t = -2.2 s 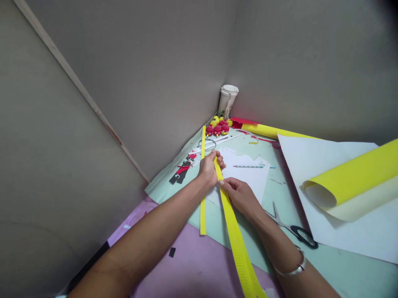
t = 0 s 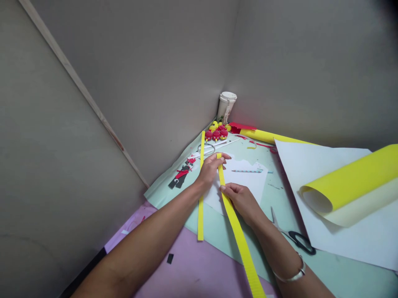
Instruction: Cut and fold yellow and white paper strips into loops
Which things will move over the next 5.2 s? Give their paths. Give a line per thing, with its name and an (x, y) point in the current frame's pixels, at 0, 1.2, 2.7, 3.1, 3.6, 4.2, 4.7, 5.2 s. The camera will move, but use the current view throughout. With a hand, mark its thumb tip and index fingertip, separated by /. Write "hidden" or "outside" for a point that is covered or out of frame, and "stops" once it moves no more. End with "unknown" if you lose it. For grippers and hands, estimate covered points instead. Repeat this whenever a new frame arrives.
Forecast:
bunch of yellow and white paper strips: (234, 222) (239, 220) (233, 215) (229, 215) (228, 215) (224, 214) stops
left hand: (224, 160)/(230, 159) (230, 158)/(234, 166) (222, 160)/(225, 163) (221, 159)/(224, 162) (221, 159)/(223, 163) (221, 158)/(223, 163) (220, 158)/(221, 163) (217, 157)/(221, 161)
right hand: (221, 187)/(223, 197) (225, 183)/(224, 190) (226, 185)/(221, 187) (226, 186)/(219, 189) (224, 186)/(221, 191) (222, 187)/(220, 193) (220, 187)/(223, 198) (220, 190)/(223, 200)

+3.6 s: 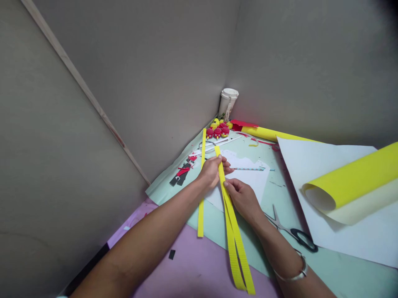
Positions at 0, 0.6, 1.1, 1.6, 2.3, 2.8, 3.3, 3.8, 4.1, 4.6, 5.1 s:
bunch of yellow and white paper strips: (229, 212) (225, 211) (223, 209) (225, 209) (224, 209) (231, 202) (232, 197) (234, 195) (235, 196) (239, 191) (240, 192)
left hand: (222, 156)/(224, 160) (222, 155)/(224, 160) (221, 155)/(222, 160) (218, 154)/(222, 159) (220, 156)/(221, 157) (229, 149)/(232, 150) (230, 157)/(238, 157) (233, 158)/(238, 156) (233, 157)/(237, 156) (242, 165)/(245, 170) (244, 166)/(247, 170)
right hand: (225, 183)/(222, 188) (223, 184)/(221, 190) (221, 184)/(224, 195) (221, 187)/(224, 197) (221, 186)/(224, 197) (228, 180)/(229, 189) (231, 176)/(234, 187) (232, 174)/(235, 186) (233, 173)/(234, 184) (239, 171)/(237, 181) (241, 170)/(237, 179)

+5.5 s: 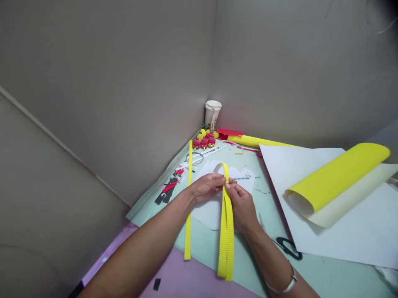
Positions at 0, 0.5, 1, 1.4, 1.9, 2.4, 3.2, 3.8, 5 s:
bunch of yellow and white paper strips: (227, 209) (225, 209) (219, 205) (220, 203) (221, 202) (220, 202) (219, 202) (220, 202) (223, 194)
left hand: (228, 180)/(233, 184) (230, 180)/(235, 184) (225, 172)/(228, 175) (221, 170)/(225, 172) (222, 171)/(225, 173) (221, 170)/(223, 172) (220, 170)/(223, 172) (220, 170)/(223, 171) (225, 174)/(227, 174)
right hand: (226, 185)/(224, 193) (227, 185)/(224, 194) (221, 187)/(219, 196) (222, 185)/(221, 199) (220, 188)/(220, 200) (219, 188)/(216, 199) (216, 193)/(216, 204) (217, 192)/(215, 199) (223, 186)/(217, 191)

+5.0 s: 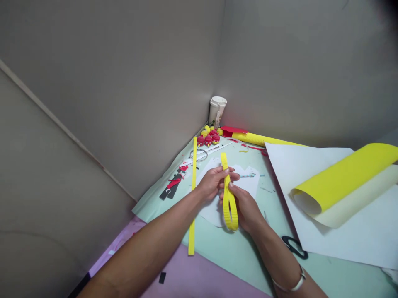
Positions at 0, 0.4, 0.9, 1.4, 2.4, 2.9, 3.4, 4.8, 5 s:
bunch of yellow and white paper strips: (228, 190) (228, 190) (229, 190) (230, 192) (226, 190) (228, 191) (228, 190) (233, 185) (230, 182)
left hand: (230, 170)/(232, 171) (228, 170)/(231, 168) (227, 169)/(230, 167) (225, 167)/(229, 165) (223, 167)/(226, 165) (225, 169)/(227, 168) (224, 165)/(230, 167) (237, 179)/(240, 179) (230, 174)/(234, 173)
right hand: (228, 183)/(221, 188) (228, 183)/(223, 190) (230, 181)/(224, 191) (230, 184)/(225, 189) (226, 185)/(218, 194) (225, 194)/(222, 200) (226, 194)/(223, 198) (232, 190)/(226, 195) (229, 194)/(223, 196)

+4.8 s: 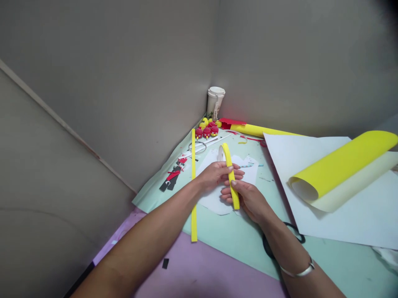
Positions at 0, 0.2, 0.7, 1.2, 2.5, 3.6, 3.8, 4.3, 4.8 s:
bunch of yellow and white paper strips: (231, 175) (228, 172) (229, 169) (227, 167) (222, 162) (221, 161) (221, 161) (222, 161) (225, 160)
left hand: (235, 169)/(238, 169) (229, 164)/(233, 164) (231, 161)/(233, 163) (230, 165)/(232, 164) (228, 163)/(229, 161) (227, 162)/(228, 161) (228, 162)/(228, 161) (228, 162)/(229, 162) (229, 163)/(233, 163)
right hand: (231, 180)/(225, 185) (228, 184)/(222, 186) (232, 180)/(225, 184) (235, 178)/(225, 182) (229, 183)/(226, 185) (229, 183)/(235, 178) (229, 184)/(234, 178) (230, 182)/(235, 178) (233, 179)/(238, 177)

